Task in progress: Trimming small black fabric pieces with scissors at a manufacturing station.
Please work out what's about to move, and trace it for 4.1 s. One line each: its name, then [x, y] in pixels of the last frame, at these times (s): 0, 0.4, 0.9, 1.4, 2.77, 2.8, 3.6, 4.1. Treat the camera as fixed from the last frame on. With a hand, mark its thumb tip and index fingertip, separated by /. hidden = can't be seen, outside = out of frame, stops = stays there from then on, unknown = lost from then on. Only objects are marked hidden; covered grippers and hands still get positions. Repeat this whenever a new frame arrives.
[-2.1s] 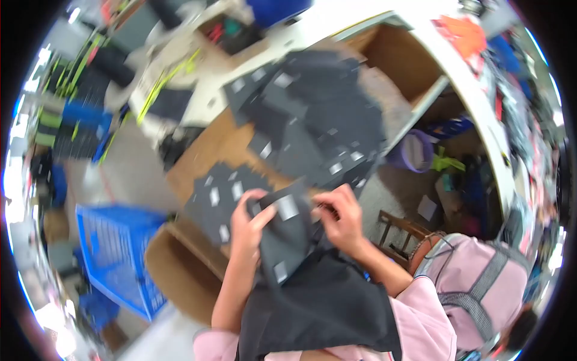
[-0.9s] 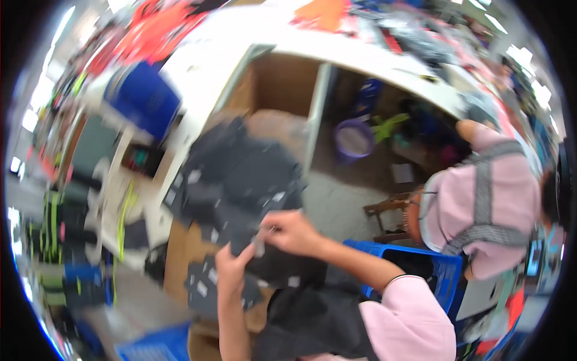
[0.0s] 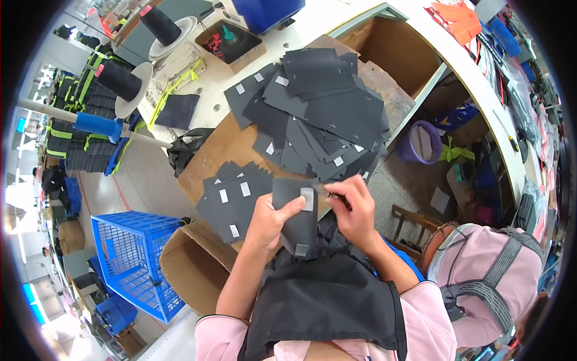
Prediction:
thread snips with orange cord: [334, 196] [325, 177] [312, 191] [312, 194] [319, 196] [318, 195] [324, 193] [314, 198]
black fabric piece with white patches: [297, 217] [290, 197] [286, 217] [287, 221] [295, 222] [296, 222] [292, 220] [291, 223]
left hand: [302, 200]/[304, 196] [272, 186]/[281, 182] [269, 189]/[274, 188] [279, 194]/[282, 194] [290, 197]/[288, 203] [291, 197]/[289, 203] [283, 193]/[286, 197] [285, 196]/[285, 200]
right hand: [329, 200]/[329, 189] [316, 183]/[301, 171] [297, 202]/[302, 203] [313, 201]/[311, 185] [310, 201]/[310, 187] [308, 200]/[308, 187] [319, 202]/[318, 181] [315, 203]/[312, 188]

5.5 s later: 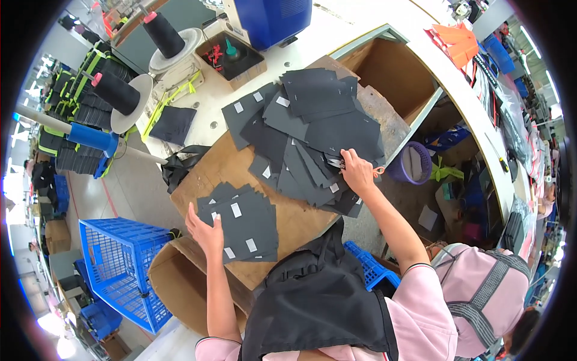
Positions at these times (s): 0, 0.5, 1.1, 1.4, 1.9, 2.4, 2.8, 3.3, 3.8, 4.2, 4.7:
thread snips with orange cord: [341, 164] [351, 194] [325, 204] [315, 231] [322, 237] [328, 256] [320, 268] [326, 245] [323, 248] [319, 261] [325, 261]
black fabric piece with white patches: [343, 136] [330, 184] [288, 247] [282, 244] [296, 277] [289, 300] [272, 309] [274, 301] [276, 295] [284, 294] [283, 295]
left hand: [213, 218]/[190, 204] [295, 197]/[265, 156] [288, 222]/[285, 212] [286, 222]/[291, 218] [294, 233]/[299, 235] [297, 245]/[300, 249] [289, 253]/[292, 258] [285, 271]/[280, 264] [288, 260]/[277, 252] stops
right hand: [345, 165]/[343, 154] [345, 204]/[348, 195] [315, 210]/[322, 195] [317, 237]/[317, 224] [322, 241]/[322, 231] [327, 260]/[330, 252] [321, 266]/[321, 262] [317, 254]/[314, 244] [314, 256]/[319, 245] [318, 264]/[317, 253] [326, 260]/[326, 252]

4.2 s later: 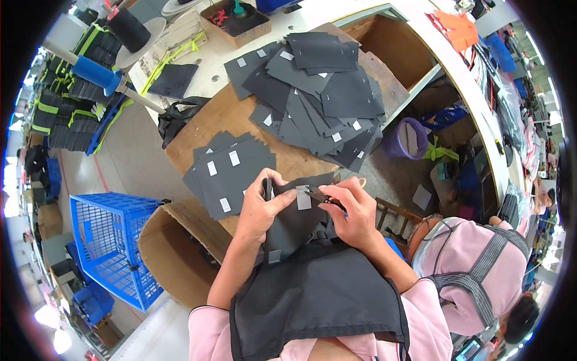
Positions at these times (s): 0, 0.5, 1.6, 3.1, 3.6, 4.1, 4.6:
thread snips with orange cord: [326, 199] [333, 199] [333, 183] [326, 172] [333, 201] [322, 201] [314, 204]
black fabric piece with white patches: [293, 219] [292, 221] [287, 213] [294, 208] [290, 203] stops
left hand: [297, 190]/[281, 187] [295, 192]/[280, 184] [289, 191]/[291, 181] [274, 185]/[284, 178] [293, 193]/[285, 180] [297, 195]/[284, 174] [292, 205]/[295, 177]
right hand: [324, 204]/[325, 187] [332, 199]/[335, 185] [324, 193]/[330, 175] [317, 177]/[312, 165] [326, 207]/[332, 191] [324, 206]/[328, 193] [327, 211]/[320, 197]

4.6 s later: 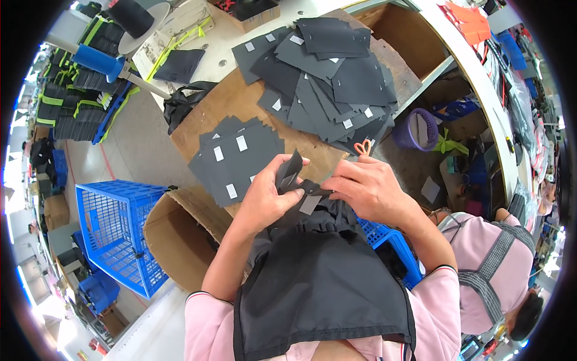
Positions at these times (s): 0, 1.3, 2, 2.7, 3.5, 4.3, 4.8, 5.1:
thread snips with orange cord: [325, 192] [347, 105] [382, 143] [384, 170] [341, 179] [358, 166] [347, 185] [350, 192]
black fabric piece with white patches: [298, 191] [249, 170] stops
black fabric piece with white patches: [359, 83] [365, 74] [349, 183] [334, 192] [315, 209] [319, 210] stops
left hand: [301, 193]/[304, 163] [225, 161]/[198, 144] [313, 157]/[318, 120] [304, 173]/[307, 150] [315, 183]/[320, 172] [320, 178]/[310, 175] [315, 181]/[300, 174] [314, 183]/[301, 174]
right hand: [337, 200]/[331, 186] [351, 108]/[352, 90] [371, 142]/[373, 146] [369, 167]/[367, 171] [347, 186]/[348, 171] [340, 179]/[347, 169] [348, 195]/[353, 179] [349, 199]/[354, 181]

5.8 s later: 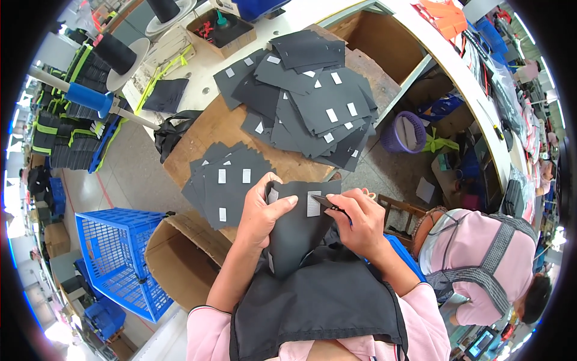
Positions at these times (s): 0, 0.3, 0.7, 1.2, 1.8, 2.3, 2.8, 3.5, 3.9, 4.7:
thread snips with orange cord: [328, 203] [332, 199] [338, 193] [329, 182] [318, 203] [335, 191] [331, 207] [311, 201] [331, 129] [318, 123]
black fabric piece with white patches: [298, 225] [297, 226] [289, 180] [316, 208] [293, 224] [298, 224] [295, 220] [292, 215] [240, 180] [240, 180]
left hand: [295, 198]/[282, 192] [293, 196]/[280, 190] [261, 170]/[244, 158] [315, 213]/[301, 166] [305, 207]/[299, 190] [294, 197]/[293, 185] [290, 194]/[293, 199] [283, 193]/[282, 194] [226, 186]/[197, 169] [259, 168]/[241, 148]
right hand: [330, 211]/[332, 197] [334, 201]/[336, 190] [326, 197]/[313, 198] [310, 194]/[311, 175] [321, 210]/[322, 196] [321, 206]/[322, 199] [325, 214]/[331, 196] [322, 204]/[319, 193] [329, 134]/[339, 116] [320, 128]/[323, 124]

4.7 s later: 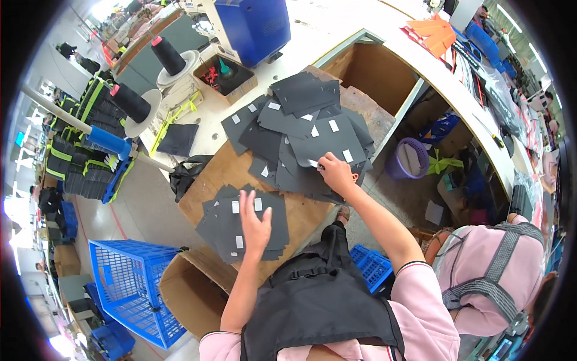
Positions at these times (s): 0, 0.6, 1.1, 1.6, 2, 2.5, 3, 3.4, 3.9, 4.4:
thread snips with orange cord: [317, 164] [313, 237] [334, 210] [328, 226] [333, 234] [333, 232] [326, 230] [330, 225] [343, 212] [326, 236]
black fabric piece with white patches: [329, 144] [314, 197] [306, 239] [309, 241] [306, 242] [304, 245] [303, 245] [302, 243] [310, 244] [305, 252]
left hand: [266, 209]/[249, 191] [296, 187]/[297, 186] [304, 216]/[299, 210] [304, 219]/[296, 207] [301, 221]/[292, 208] [305, 225]/[296, 208] [305, 224]/[297, 208] [300, 221]/[296, 210] [281, 223]/[293, 213] [299, 228]/[300, 226]
right hand: [320, 169]/[322, 165] [319, 232]/[316, 228] [321, 218]/[325, 206] [327, 231]/[329, 217] [332, 237]/[332, 224] [334, 235]/[334, 222] [330, 237]/[329, 224] [329, 229]/[328, 218] [325, 224]/[322, 222] [332, 243]/[329, 230]

